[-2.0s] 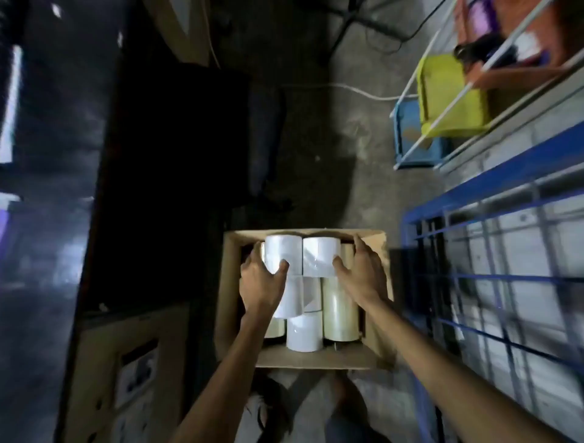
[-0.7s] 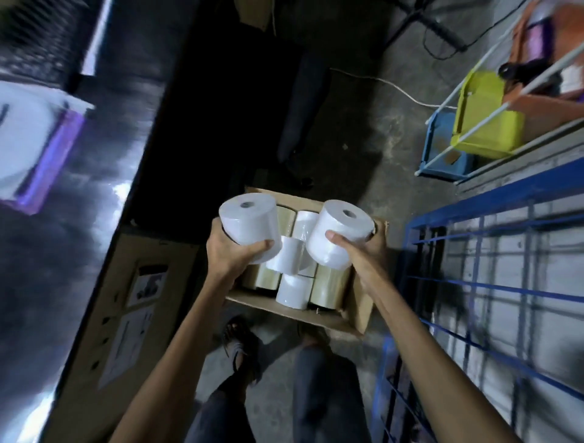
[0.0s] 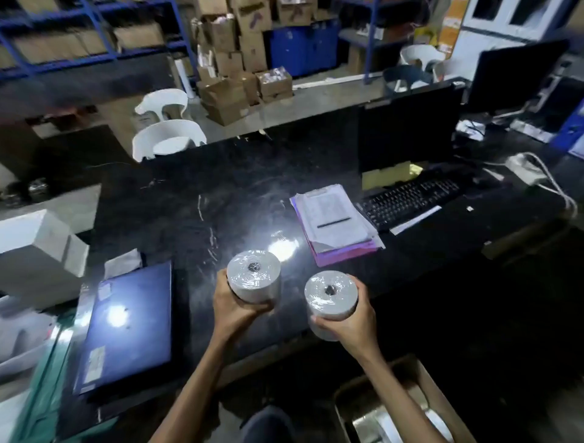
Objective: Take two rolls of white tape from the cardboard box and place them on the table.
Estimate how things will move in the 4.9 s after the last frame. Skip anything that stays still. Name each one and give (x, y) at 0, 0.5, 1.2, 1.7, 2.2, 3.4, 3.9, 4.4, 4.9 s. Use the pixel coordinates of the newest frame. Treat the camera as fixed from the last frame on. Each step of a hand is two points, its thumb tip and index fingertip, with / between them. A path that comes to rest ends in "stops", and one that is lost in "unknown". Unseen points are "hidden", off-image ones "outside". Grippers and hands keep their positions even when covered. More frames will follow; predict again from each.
white tape roll: (255, 278) (184, 221) (145, 188) (149, 193) stops
white tape roll: (331, 302) (235, 224) (180, 181) (181, 186) stops
white tape roll: hidden hidden hidden hidden hidden (417, 424) (415, 424) (414, 425) (406, 408)
white tape roll: hidden hidden hidden hidden hidden (443, 426) (441, 424) (439, 426) (465, 441)
left hand: (276, 306)/(241, 272) (200, 230)/(171, 220) (159, 193)/(135, 189) (162, 199)/(132, 197) (279, 233)/(272, 218) outside/(396, 406) outside/(395, 409) outside/(393, 410) (404, 434)/(384, 391)
right hand: (312, 324)/(341, 281) (218, 233)/(234, 205) (166, 186)/(181, 168) (172, 190)/(191, 169) (313, 242)/(321, 232) (437, 422)/outside (424, 411)/(444, 436) (422, 411)/outside (434, 433)/outside

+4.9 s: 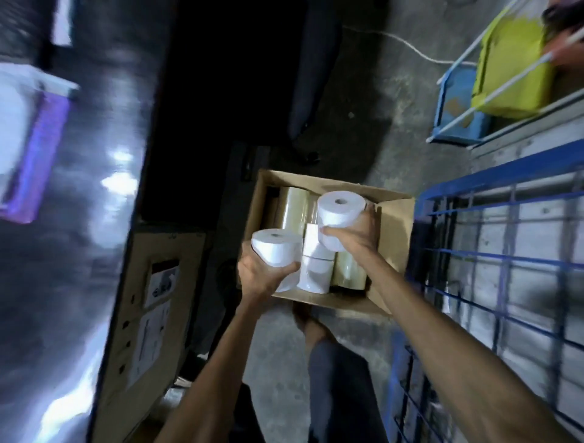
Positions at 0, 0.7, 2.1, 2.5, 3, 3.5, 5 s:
white tape roll: (277, 256) outside outside outside outside stops
white tape roll: (340, 217) outside outside outside stops
right hand: (320, 228)/(357, 204) outside outside outside outside (289, 265)/(313, 245) (306, 231)/(332, 232)

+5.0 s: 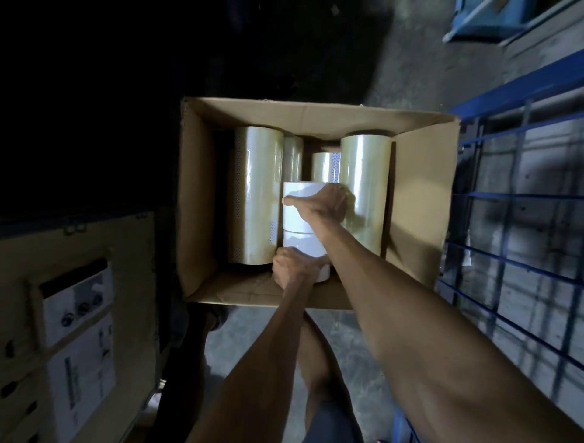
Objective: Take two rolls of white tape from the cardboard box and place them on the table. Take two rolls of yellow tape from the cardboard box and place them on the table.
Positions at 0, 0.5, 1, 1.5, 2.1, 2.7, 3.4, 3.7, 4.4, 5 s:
white tape roll: (305, 255) (248, 299) hidden hidden hidden outside outside stops
white tape roll: (306, 206) (338, 184) hidden hidden hidden outside outside stops
long yellow tape roll: (257, 195) (257, 195) (257, 195) (257, 195) (257, 195) (257, 195) (257, 195) (257, 195) (262, 197) (255, 209)
long yellow tape roll: (362, 195) (362, 195) (362, 195) (362, 195) (362, 195) (362, 195) (362, 195) (362, 195) (358, 201) (360, 207)
left hand: (320, 253)/(292, 258) (294, 320)/(228, 284) unknown
right hand: (283, 195)/(323, 191) (303, 205)/(382, 153) unknown

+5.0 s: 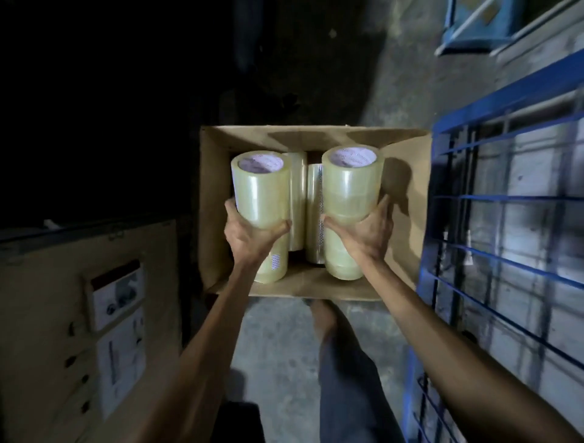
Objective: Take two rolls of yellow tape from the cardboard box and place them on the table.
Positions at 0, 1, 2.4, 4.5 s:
long yellow tape roll: (263, 215) hidden outside hidden
long yellow tape roll: (349, 211) hidden outside hidden

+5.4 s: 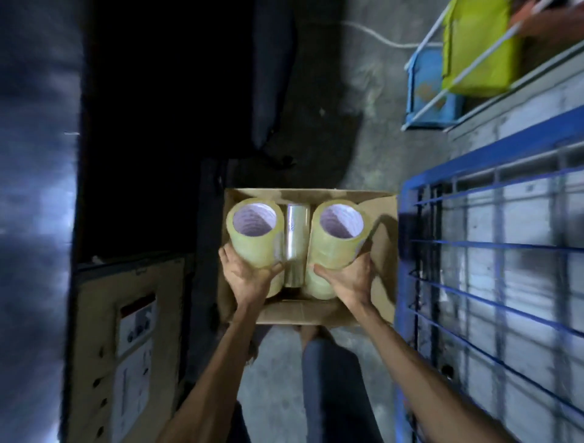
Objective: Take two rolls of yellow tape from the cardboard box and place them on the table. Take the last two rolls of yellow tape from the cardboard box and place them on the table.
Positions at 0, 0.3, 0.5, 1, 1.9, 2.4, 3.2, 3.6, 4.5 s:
long yellow tape roll: (257, 244) (129, 267) outside outside outside outside stops
long yellow tape roll: (335, 247) (288, 212) outside outside outside stops
long yellow tape roll: (296, 245) (296, 245) (296, 245) (296, 245) (296, 245) (296, 245) (296, 245) (296, 245) (276, 256)
long yellow tape roll: (349, 244) (349, 244) (349, 244) (349, 244) (349, 244) (349, 244) (349, 244) (349, 244) (327, 256)
left hand: (285, 265)/(242, 248) (173, 341)/(77, 299) outside unknown
right hand: (309, 264)/(351, 243) (232, 304)/(316, 205) unknown

